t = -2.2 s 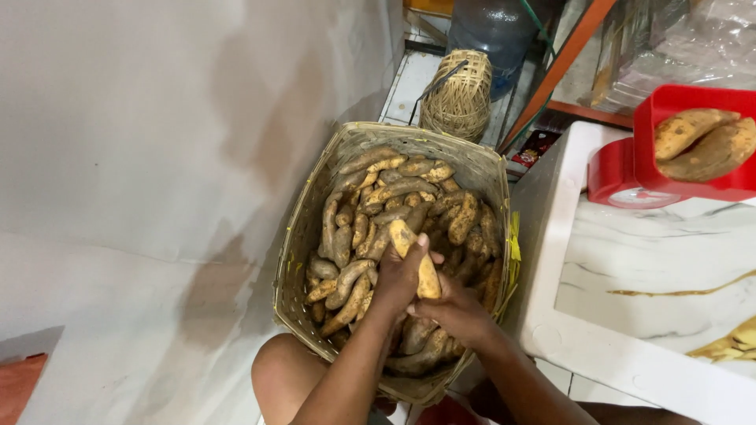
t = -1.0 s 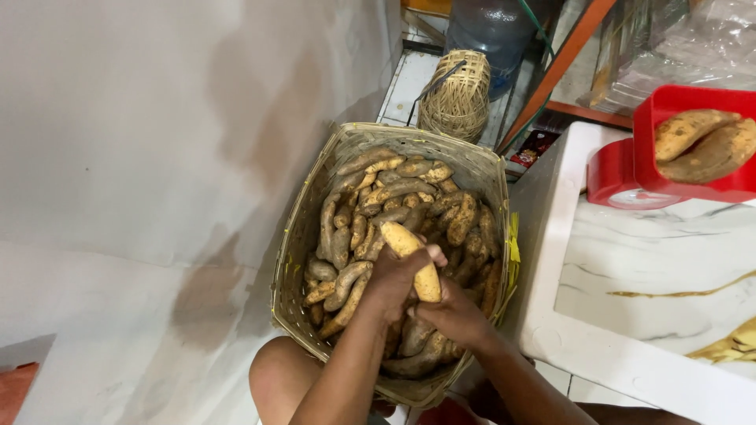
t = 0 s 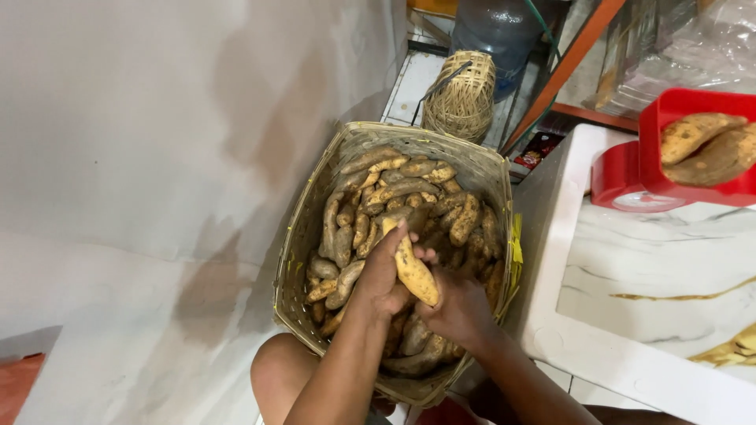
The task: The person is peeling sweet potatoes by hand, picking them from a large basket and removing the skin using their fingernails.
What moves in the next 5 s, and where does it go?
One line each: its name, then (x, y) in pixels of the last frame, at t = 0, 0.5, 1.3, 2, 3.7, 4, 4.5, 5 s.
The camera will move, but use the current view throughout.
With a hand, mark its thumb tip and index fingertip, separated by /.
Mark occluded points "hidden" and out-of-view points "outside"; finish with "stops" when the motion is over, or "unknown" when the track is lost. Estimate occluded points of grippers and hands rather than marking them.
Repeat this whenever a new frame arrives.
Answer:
long curved yellow sweet potato: (410, 263) (412, 260) (421, 259) (420, 258) (430, 257) (428, 256) (426, 261) (433, 256)
left hand: (408, 225)/(413, 240) (431, 247)/(414, 246) (438, 245)/(432, 251) (433, 249)/(420, 239) (459, 391)/(494, 352) (515, 375)/(500, 341) (526, 340)/(474, 309) (418, 227)/(365, 197)
right hand: (420, 305)/(422, 291) (414, 311)/(424, 297) (419, 318)/(419, 308) (418, 304)/(420, 289) (413, 294)/(424, 279) (415, 294)/(426, 272) stops

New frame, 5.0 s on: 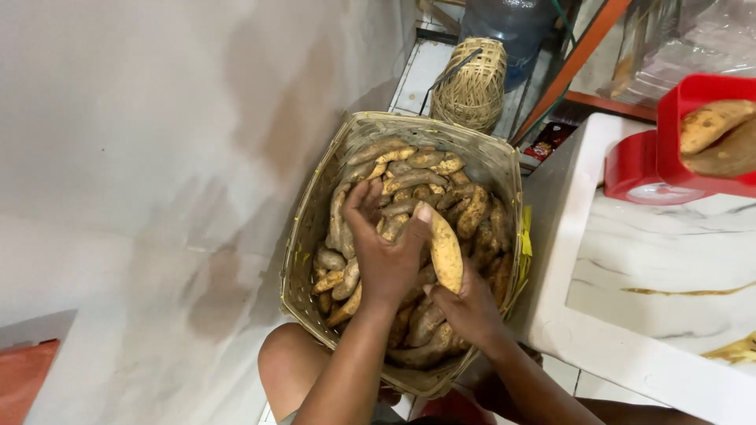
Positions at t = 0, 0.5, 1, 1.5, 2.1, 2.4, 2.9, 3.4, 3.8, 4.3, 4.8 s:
long curved yellow sweet potato: (443, 248) (441, 253) (431, 263) (429, 251) (432, 254) (439, 262) (432, 257) (431, 262) (444, 250) (424, 255) (422, 248)
left hand: (429, 218)/(375, 186) (444, 226)/(450, 240) (429, 216)/(432, 230) (445, 230)/(438, 238) (455, 239)/(446, 247) (462, 252)/(447, 245) (441, 219)/(442, 243) (441, 220)/(430, 238) (467, 248)/(443, 239) (420, 212)/(433, 227) (428, 210)/(430, 226)
right hand: (430, 288)/(441, 261) (424, 311)/(426, 286) (426, 310)/(435, 288) (426, 304)/(434, 281) (429, 309)/(441, 293) (433, 311)/(427, 293) (428, 310)/(434, 286) (426, 310)/(434, 280) (429, 304)/(431, 286) (425, 314)/(428, 296) (423, 291)/(440, 271)

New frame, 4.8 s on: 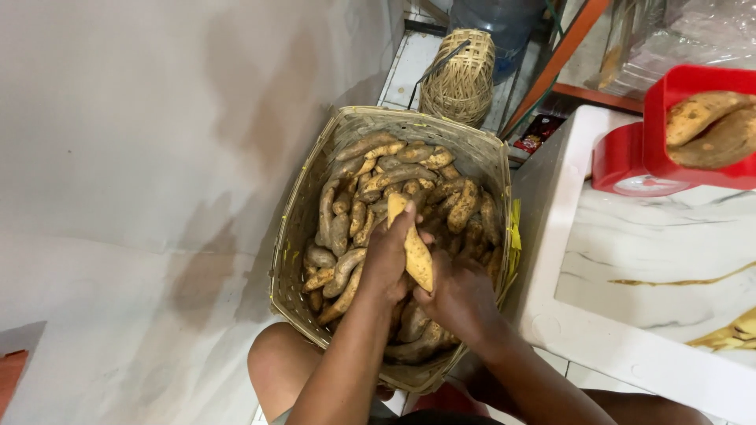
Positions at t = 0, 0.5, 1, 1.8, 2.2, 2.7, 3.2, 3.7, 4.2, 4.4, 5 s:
long curved yellow sweet potato: (411, 244) (424, 244) (425, 251) (425, 252) (426, 257) (429, 252) (411, 250) (422, 254) (424, 257) stops
left hand: (417, 207)/(419, 221) (448, 246)/(435, 239) (448, 263)/(430, 227) (431, 224)/(426, 231) (419, 224)/(430, 227) (427, 228)/(427, 232) (432, 233)/(416, 230) (439, 250)/(428, 238) (445, 257)/(433, 242) stops
right hand: (413, 287)/(431, 266) (418, 303)/(423, 285) (423, 306)/(416, 291) (419, 300)/(431, 273) (413, 303)/(417, 276) (419, 302)/(423, 272) (432, 264)/(437, 249) (430, 240)/(425, 222) (434, 242)/(427, 227) (436, 241)/(428, 229) (441, 248)/(436, 234)

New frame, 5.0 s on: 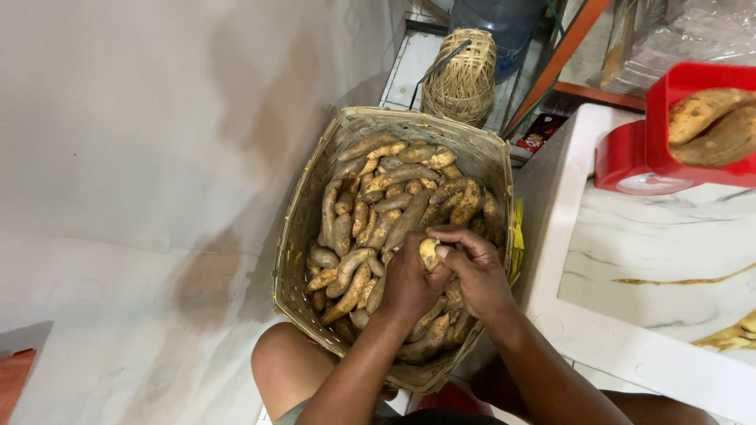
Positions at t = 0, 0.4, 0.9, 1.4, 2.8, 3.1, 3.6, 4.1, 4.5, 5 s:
left hand: (449, 260)/(433, 245) (445, 259)/(432, 244) (442, 260)/(427, 245) (438, 260)/(421, 242) (436, 259)/(426, 241) (436, 257)/(427, 242) (436, 259)/(426, 242) stops
right hand: (442, 248)/(437, 234) (439, 243)/(432, 235) (436, 241)/(428, 225) (435, 231)/(430, 228) (434, 246)/(430, 229) (432, 246)/(428, 229) (439, 247)/(432, 237) (436, 247)/(428, 232) (446, 246)/(432, 237) (439, 248)/(430, 233)

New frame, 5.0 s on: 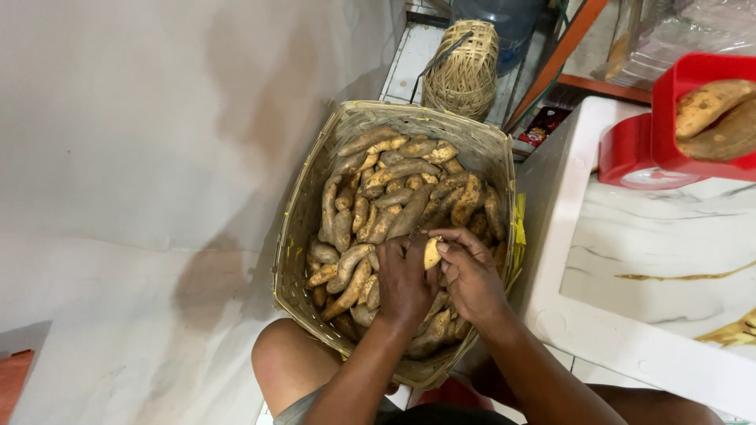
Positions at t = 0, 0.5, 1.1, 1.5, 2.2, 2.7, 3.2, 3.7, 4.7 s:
long curved yellow sweet potato: (429, 256) (429, 259) (426, 261) (426, 261) (425, 264) (414, 260) (417, 258) (423, 246) (421, 239)
left hand: (433, 258)/(426, 238) (432, 259)/(428, 242) (429, 259)/(425, 245) (428, 258)/(424, 247) (429, 261)/(423, 252) (406, 228)/(402, 231) (409, 224)/(416, 225) (435, 233)/(425, 227) (447, 240)/(425, 233)
right hand: (439, 243)/(430, 228) (444, 234)/(432, 233) (437, 240)/(430, 231) (450, 227)/(441, 236) (447, 232)/(441, 229) (411, 296)/(415, 257) (414, 299)/(415, 283) (416, 296)/(415, 282) (425, 292)/(437, 275)

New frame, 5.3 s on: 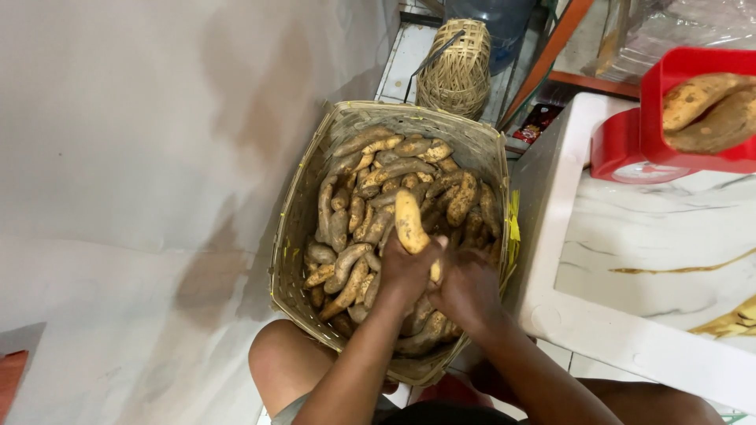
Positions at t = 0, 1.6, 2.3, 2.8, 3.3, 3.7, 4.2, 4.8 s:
long curved yellow sweet potato: (417, 240) (406, 254) (416, 239) (418, 247) (415, 243) (410, 239) (430, 250) (439, 236)
left hand: (441, 239)/(422, 233) (413, 221)/(407, 224) (445, 246)/(407, 211) (429, 223)/(417, 223) (421, 212)/(415, 222) (393, 208)/(393, 221) (419, 256)/(414, 241) (455, 277)/(435, 249)

